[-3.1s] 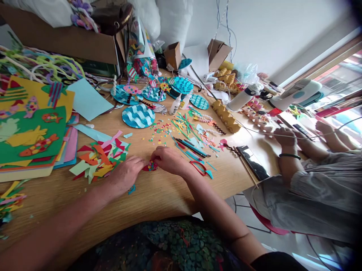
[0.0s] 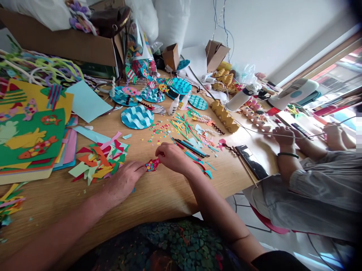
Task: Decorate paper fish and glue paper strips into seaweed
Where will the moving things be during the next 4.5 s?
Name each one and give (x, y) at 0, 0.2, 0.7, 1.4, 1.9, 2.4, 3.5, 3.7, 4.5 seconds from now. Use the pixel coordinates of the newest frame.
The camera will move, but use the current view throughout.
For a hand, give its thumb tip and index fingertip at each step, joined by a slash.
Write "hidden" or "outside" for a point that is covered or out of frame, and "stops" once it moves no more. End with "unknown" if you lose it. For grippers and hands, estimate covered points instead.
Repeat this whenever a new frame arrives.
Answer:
right hand: (161, 155)/(155, 158) (156, 160)/(152, 162) (172, 148)/(166, 149) (163, 137)/(160, 137) (163, 137)/(160, 137) (164, 137)/(161, 137) (161, 142)/(160, 143) stops

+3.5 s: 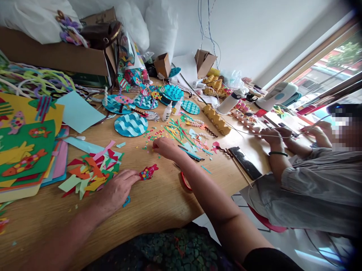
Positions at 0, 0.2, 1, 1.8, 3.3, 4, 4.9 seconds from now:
tiny paper dot: hidden hidden hidden (155, 146) (150, 150) (147, 154) (150, 159)
left hand: (128, 182)/(142, 179) (128, 181)/(142, 179) (128, 178)/(139, 177) (134, 170)/(140, 171) (143, 157)/(145, 152) (147, 156)/(146, 155) (149, 162)/(149, 164)
right hand: (156, 149)/(154, 150) (156, 149)/(154, 150) (158, 148)/(156, 149) (158, 149)/(156, 150) (150, 151)/(152, 153) (148, 157)/(149, 159) (153, 161)/(151, 163)

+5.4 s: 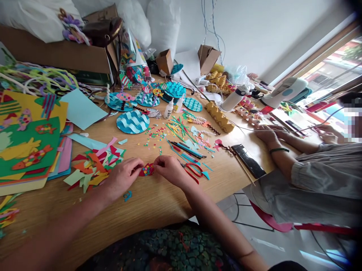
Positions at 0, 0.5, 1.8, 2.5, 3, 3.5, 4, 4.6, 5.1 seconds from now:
left hand: (141, 167)/(144, 169) (139, 171)/(147, 171) stops

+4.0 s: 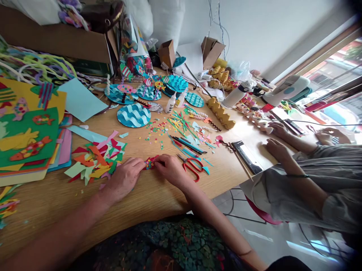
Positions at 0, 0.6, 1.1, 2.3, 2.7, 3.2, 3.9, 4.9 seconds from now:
left hand: (140, 167)/(147, 168) (139, 167)/(148, 168) (138, 167)/(147, 169) (142, 166)/(151, 166) (140, 163)/(150, 165) (135, 165)/(145, 165) (135, 166)/(146, 168) (148, 152)/(150, 150)
right hand: (156, 163)/(152, 165) (157, 166)/(150, 168) (157, 165)/(151, 166) (158, 164)/(152, 165) (166, 156)/(161, 155) (167, 142)/(164, 142) (164, 134)/(161, 135) (157, 141)/(159, 143)

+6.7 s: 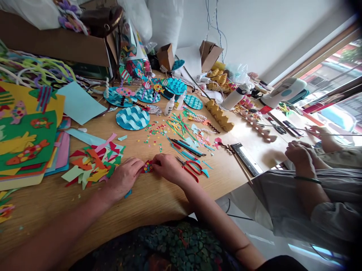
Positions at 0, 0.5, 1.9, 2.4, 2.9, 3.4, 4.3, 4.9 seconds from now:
red paper fish with colored dots: (147, 167) (147, 167) (148, 167) (155, 164) stops
left hand: (142, 168)/(146, 168) (141, 167)/(146, 169) (141, 168)/(146, 169) (157, 167)/(157, 166) (155, 163)/(156, 164) (155, 157)/(153, 160) (153, 158)/(151, 161) (148, 162)/(145, 165)
right hand: (154, 166)/(152, 167) (154, 164)/(152, 166) (158, 161)/(157, 163) (165, 158)/(164, 163) (161, 161)/(158, 162) (161, 159)/(159, 156) (157, 156)/(154, 158) (157, 157)/(155, 160)

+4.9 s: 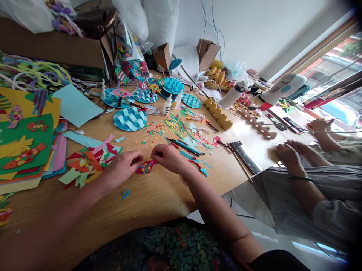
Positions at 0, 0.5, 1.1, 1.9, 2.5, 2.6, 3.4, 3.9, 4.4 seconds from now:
left hand: (145, 163)/(143, 165) (140, 168)/(141, 171) (139, 169)/(140, 172) (139, 169)/(141, 172) (139, 169)/(141, 172) (139, 169)/(140, 172) (134, 166)/(145, 168) (143, 166)/(151, 166) (144, 166)/(152, 165)

